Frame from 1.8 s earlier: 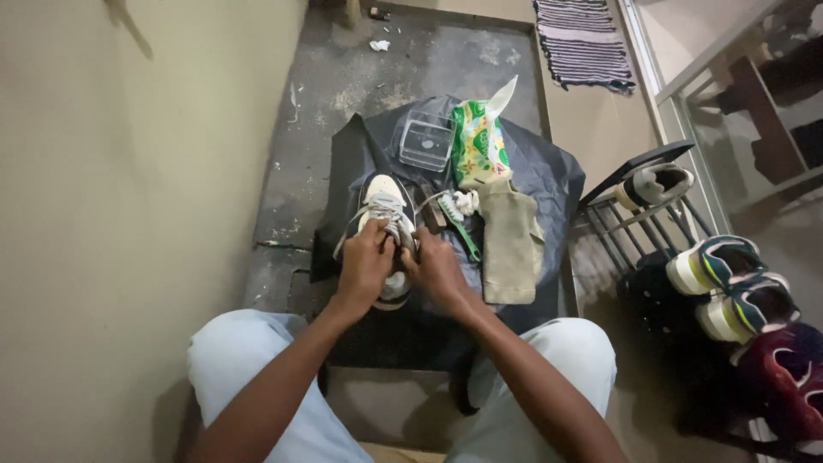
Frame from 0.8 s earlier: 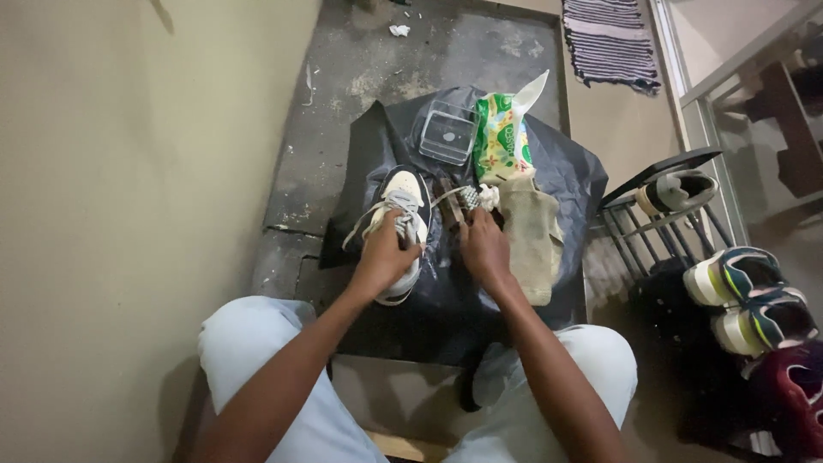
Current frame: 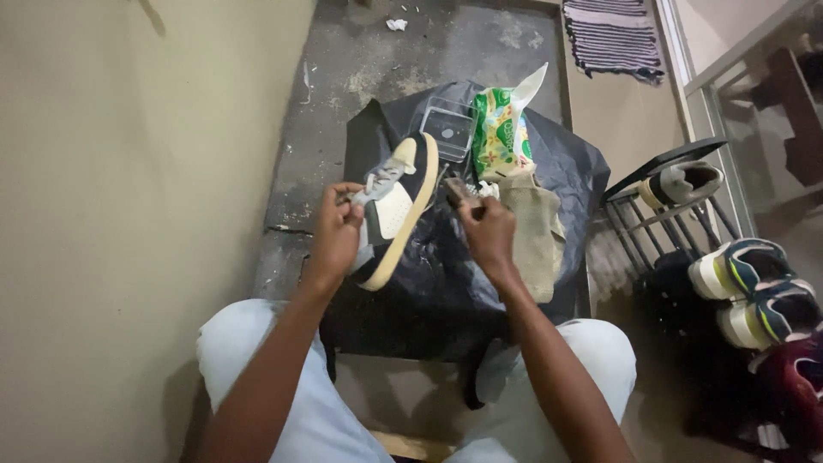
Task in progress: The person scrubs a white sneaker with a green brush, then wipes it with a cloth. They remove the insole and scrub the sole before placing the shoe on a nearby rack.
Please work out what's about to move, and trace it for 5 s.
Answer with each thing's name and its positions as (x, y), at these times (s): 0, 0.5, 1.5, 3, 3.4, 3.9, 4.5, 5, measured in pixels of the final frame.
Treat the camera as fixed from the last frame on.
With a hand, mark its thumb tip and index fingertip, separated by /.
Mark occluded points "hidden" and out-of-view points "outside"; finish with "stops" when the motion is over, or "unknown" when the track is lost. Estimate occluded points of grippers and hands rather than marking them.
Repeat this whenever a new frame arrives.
white and black sneaker: (392, 210) (334, 203) (368, 174) (426, 257) (422, 258) (418, 260) (414, 258) (411, 259)
brown wooden shoe brush: (462, 194) (476, 168) (446, 128) (447, 207) (443, 212) (422, 252) (429, 237) (416, 256)
left hand: (362, 209)/(364, 189) (327, 209)/(335, 189) (358, 193)/(343, 163) (425, 224)/(429, 248) (447, 308)/(399, 243) (427, 332)/(390, 257) (410, 333)/(387, 252) (411, 335)/(379, 256)
right hand: (459, 207)/(473, 208) (497, 182)/(491, 189) (441, 130)/(458, 144) (444, 223)/(456, 205) (438, 226)/(452, 206) (430, 263)/(430, 247) (445, 248)/(437, 232) (429, 271)/(424, 252)

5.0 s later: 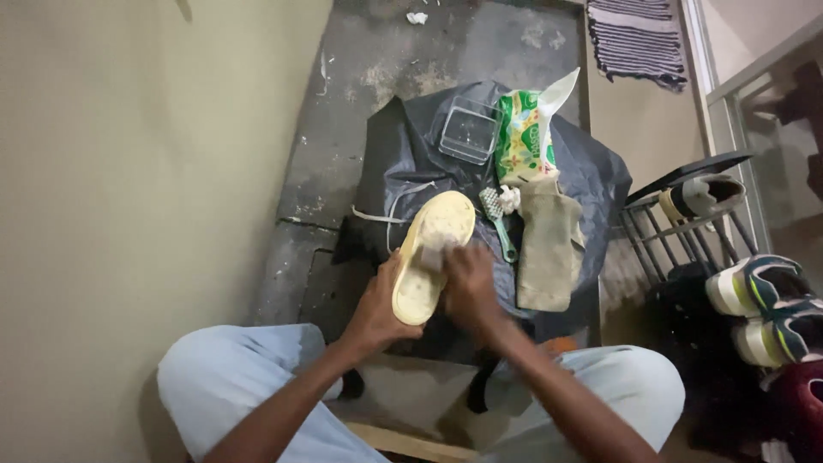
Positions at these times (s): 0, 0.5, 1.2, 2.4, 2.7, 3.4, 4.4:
brown wooden shoe brush: (436, 255) (430, 260) (442, 237) (427, 225) (438, 244) (462, 189) (433, 229)
left hand: (426, 334)/(398, 253) (435, 325)/(399, 253) (437, 325)/(402, 257) (436, 318)/(399, 256) (432, 323)/(400, 258) (447, 320)/(404, 252) (443, 324)/(399, 257)
right hand: (447, 271)/(443, 251) (439, 263)/(436, 251) (449, 251)/(447, 235) (439, 229)/(435, 222) (436, 258)/(444, 248) (465, 208)/(469, 184) (435, 244)/(442, 231)

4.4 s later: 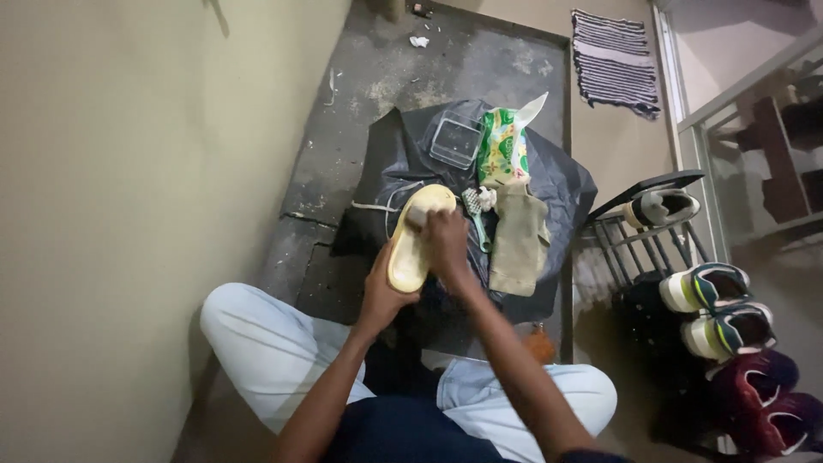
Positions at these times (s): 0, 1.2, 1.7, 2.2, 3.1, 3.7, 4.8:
brown wooden shoe brush: (422, 219) (449, 182) (438, 199) (429, 209) (428, 229) (416, 253) (402, 255)
right hand: (423, 231)/(429, 221) (437, 205)/(447, 202) (441, 208)/(446, 195) (436, 218)/(438, 207) (429, 238)/(435, 211) (417, 271)/(419, 241) (406, 277)/(404, 249)

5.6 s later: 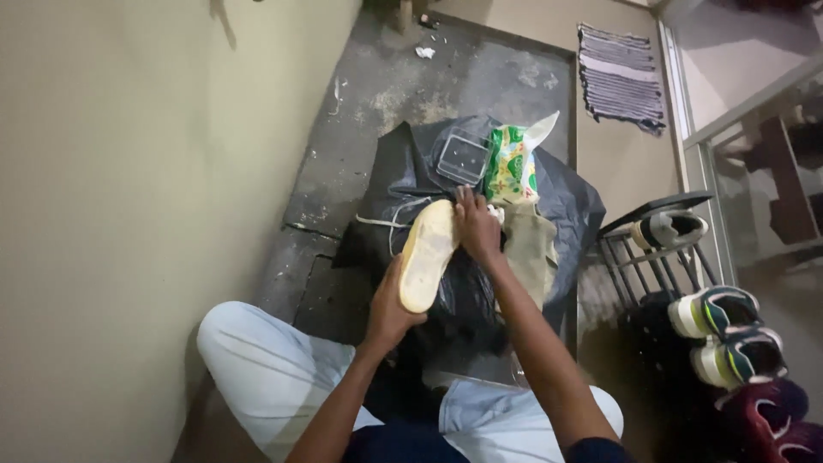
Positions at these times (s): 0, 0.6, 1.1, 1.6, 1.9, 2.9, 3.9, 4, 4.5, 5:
white and black sneaker: (428, 256) (427, 260) (423, 256) (426, 256) (427, 256) (446, 253) (438, 244) stops
brown wooden shoe brush: (462, 203) (450, 198) (443, 195) (460, 205) (468, 252) stops
green scrub brush: hidden hidden hidden hidden (479, 227) (482, 153) (499, 177) (480, 197) (466, 216) (442, 266)
left hand: (431, 316)/(399, 253) (431, 321)/(402, 255) (427, 313)/(398, 251) (425, 315)/(397, 253) (426, 316)/(414, 255) (439, 281)/(420, 268) (425, 236)/(417, 254) (423, 234)/(414, 250) (416, 240)/(414, 255) (414, 243)/(412, 254)
right hand: (457, 206)/(465, 186) (444, 203)/(449, 181) (442, 201)/(445, 177) (455, 210)/(462, 190) (487, 232)/(484, 229) (476, 186)/(494, 160) (497, 193)/(495, 167) (488, 221)/(483, 197) (473, 242)/(462, 210) (448, 300)/(441, 266)

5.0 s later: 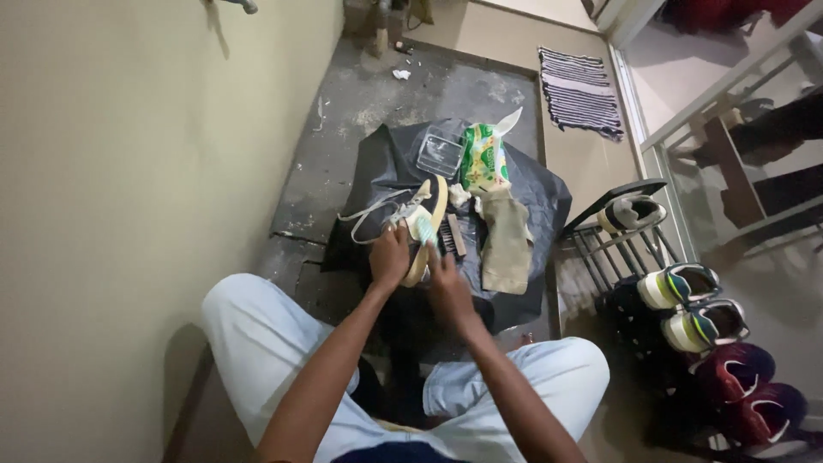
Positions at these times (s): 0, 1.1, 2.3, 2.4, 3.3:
white and black sneaker: (419, 229) (422, 218) (417, 216) stops
green scrub brush: (428, 239) (428, 243) (444, 189) (446, 168) (430, 208)
right hand: (436, 277)/(428, 244) (435, 277)/(429, 249) (442, 217)/(440, 191) (453, 193)/(443, 166) (438, 241)/(432, 210)

